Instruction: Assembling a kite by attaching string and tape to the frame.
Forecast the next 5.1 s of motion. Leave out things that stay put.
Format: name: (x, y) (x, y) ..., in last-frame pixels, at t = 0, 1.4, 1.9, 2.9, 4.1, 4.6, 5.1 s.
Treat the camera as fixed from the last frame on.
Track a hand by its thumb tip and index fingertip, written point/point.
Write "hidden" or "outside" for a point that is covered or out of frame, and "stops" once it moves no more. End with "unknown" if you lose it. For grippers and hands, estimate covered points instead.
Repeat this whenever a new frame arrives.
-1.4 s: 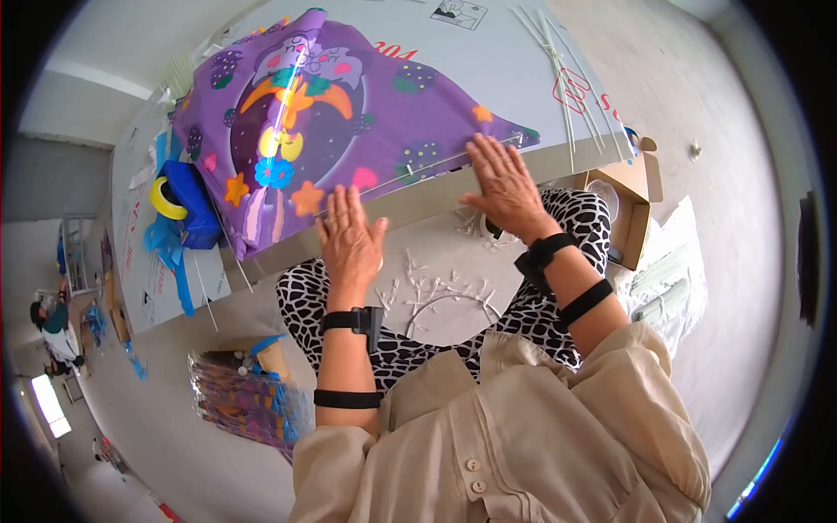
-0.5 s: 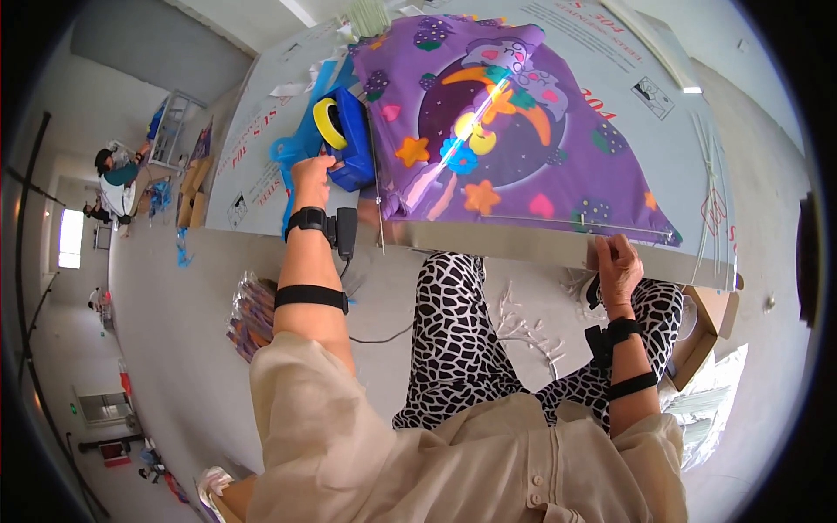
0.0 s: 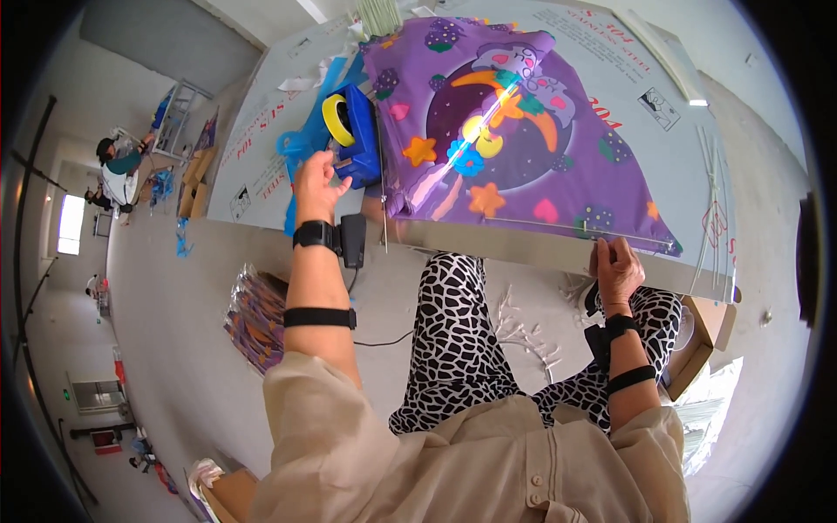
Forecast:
purple printed kite sheet: (507, 133) (506, 130) (516, 138) (537, 154) (531, 152) stops
small clear tape piece: hidden (356, 194) (497, 194) (568, 198) (559, 176) (567, 212) (566, 223)
left hand: (327, 152)/(324, 154) (352, 186)/(344, 190) (484, 193)/(472, 177) (570, 213)/(567, 205) (568, 193)/(552, 173) (557, 219)/(563, 223) (561, 220)/(566, 227)
right hand: (604, 242)/(613, 255) (603, 243)/(610, 256) (623, 243)/(624, 249) (604, 233)/(605, 235) (585, 230)/(602, 231) (589, 213)/(603, 219) (589, 210)/(604, 225)

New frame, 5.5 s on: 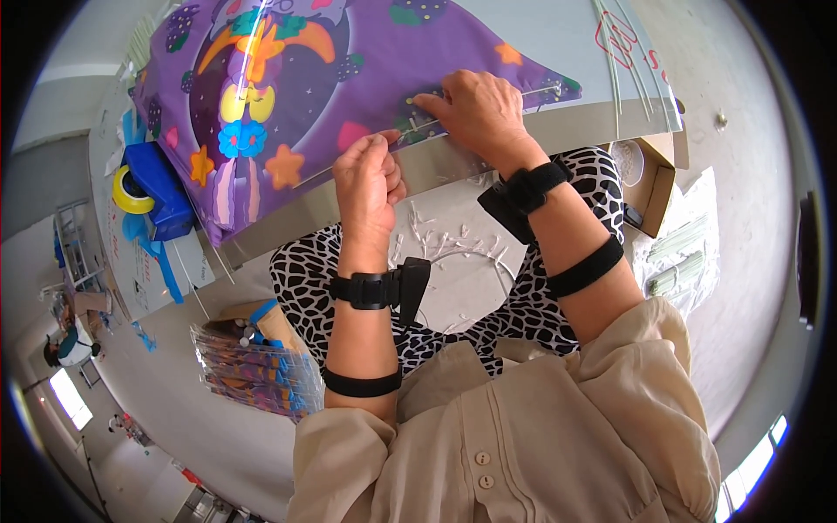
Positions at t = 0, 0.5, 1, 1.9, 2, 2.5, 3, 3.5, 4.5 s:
purple printed kite sheet: (301, 86) (301, 86) (300, 87) (306, 81) (304, 81) (292, 57) (196, 80) (205, 75) (208, 93)
thin white kite rod with connector: (418, 127) (417, 126) (416, 126) (434, 118) (436, 118) (425, 101) (144, 121) hidden hidden
thin white kite rod with connector: hidden hidden hidden hidden hidden hidden (606, 42) (603, 34) (482, 97)
left hand: (382, 136)/(397, 139) (383, 132)/(397, 135) (367, 138)/(354, 119) (390, 180)/(328, 140) (385, 180)/(327, 140) (312, 168)/(297, 156) (189, 157)/(190, 174) (199, 168)/(191, 162) (420, 226)/(420, 224)
right hand: (417, 101)/(457, 105) (410, 135)/(455, 108) (414, 138)/(449, 110) (556, 78)/(558, 71) (555, 84)/(553, 78) (572, 41)/(566, 44) (619, 91)/(619, 94) (605, 89)/(612, 93) (431, 196)/(438, 196)

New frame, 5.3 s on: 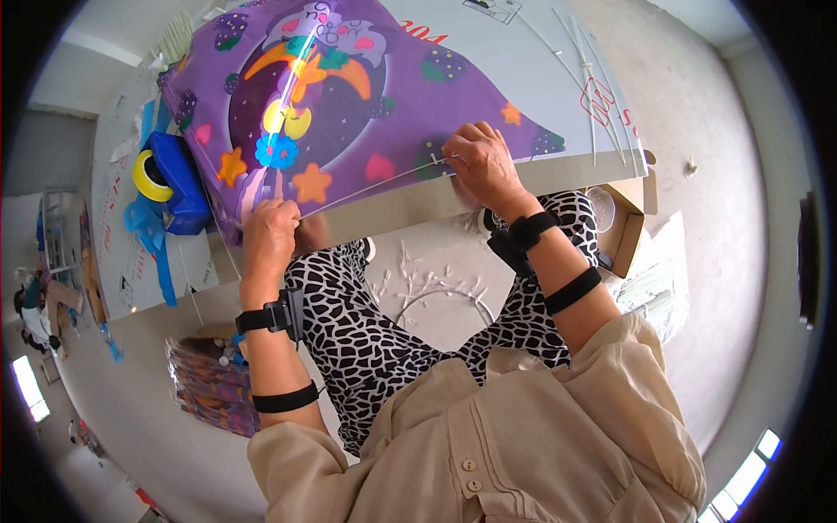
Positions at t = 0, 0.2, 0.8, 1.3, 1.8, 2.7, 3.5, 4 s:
thin white kite rod with connector: (412, 171) (413, 173) (436, 168) (437, 168) (435, 168) (421, 174) stops
plain thin white stick: (226, 248) (226, 248) (226, 248) (226, 248) (226, 248) (229, 230) (209, 293) (206, 285)
left hand: (293, 221)/(290, 220) (291, 214)/(290, 213) (328, 195)/(328, 193) (337, 194)/(337, 190) (335, 191)/(340, 192) (244, 241)/(242, 252) (179, 281)/(183, 278) (177, 197)/(178, 197)
right hand: (455, 157)/(451, 155) (444, 162)/(442, 163) (440, 166)/(440, 166) (440, 167)/(441, 167) (440, 167)/(441, 166) (370, 274)/(370, 270) (287, 332)/(291, 338) (278, 319)/(284, 326)

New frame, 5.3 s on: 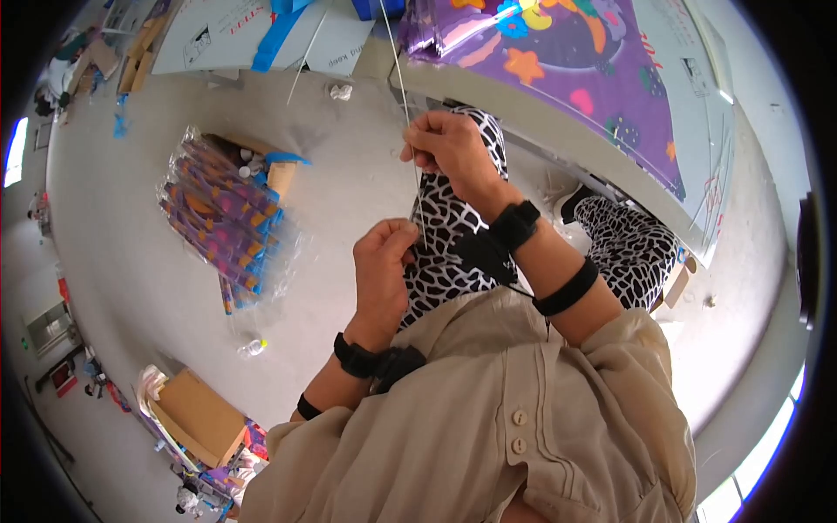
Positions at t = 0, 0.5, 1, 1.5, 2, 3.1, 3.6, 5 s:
plain thin white stick: (403, 98) (434, 26) (408, 48) stops
long clear tape strip: (418, 196) (389, 120) (376, 100) (373, 117) (372, 116) (503, 136) (613, 207) (603, 142)
left hand: (411, 228)/(418, 233) (388, 249)/(393, 251) (389, 253)/(390, 258) (371, 263)/(372, 270) (373, 264)/(374, 271) (361, 256)/(358, 260) (462, 188)/(457, 190) (496, 68)/(490, 74)
right hand: (410, 137)/(411, 147) (437, 30)/(440, 40) outside (380, 9)/(385, 16) (378, 1)/(379, 4) (623, 68)/(630, 72) (681, 234)/(681, 235) (666, 189)/(664, 192)

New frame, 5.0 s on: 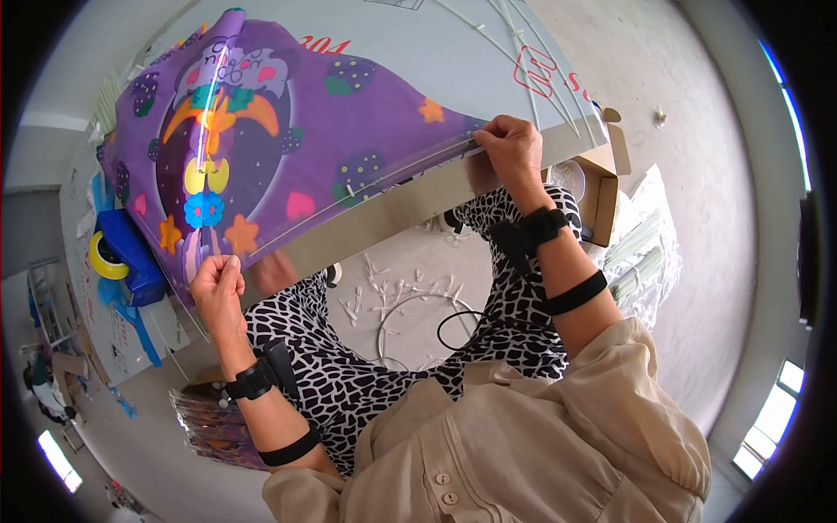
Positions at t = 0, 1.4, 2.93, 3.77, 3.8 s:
left hand: (233, 255)/(235, 264) (250, 250)/(250, 251) (250, 255)/(239, 258) (316, 243)/(286, 214) (340, 241)/(307, 204)
right hand: (479, 135)/(484, 137) (483, 130)/(493, 135) (484, 129)/(501, 133) (413, 194)/(409, 147) (393, 214)/(386, 158)

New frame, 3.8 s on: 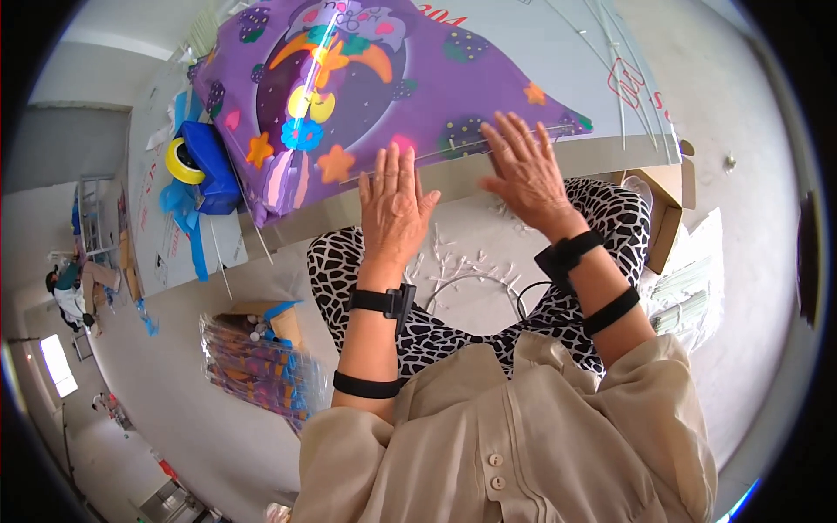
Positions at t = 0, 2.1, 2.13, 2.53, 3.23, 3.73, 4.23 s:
small clear tape piece: hidden (210, 201) (210, 202) (250, 207) (344, 181) stops
left hand: (429, 193)/(406, 150) (207, 203)/(207, 212) (208, 203)/(208, 212) (245, 202)/(246, 207) (343, 182)/(337, 182) (345, 181)/(332, 179) (343, 182)/(320, 178)
right hand: (484, 179)/(488, 126) (464, 163)/(483, 171) stops

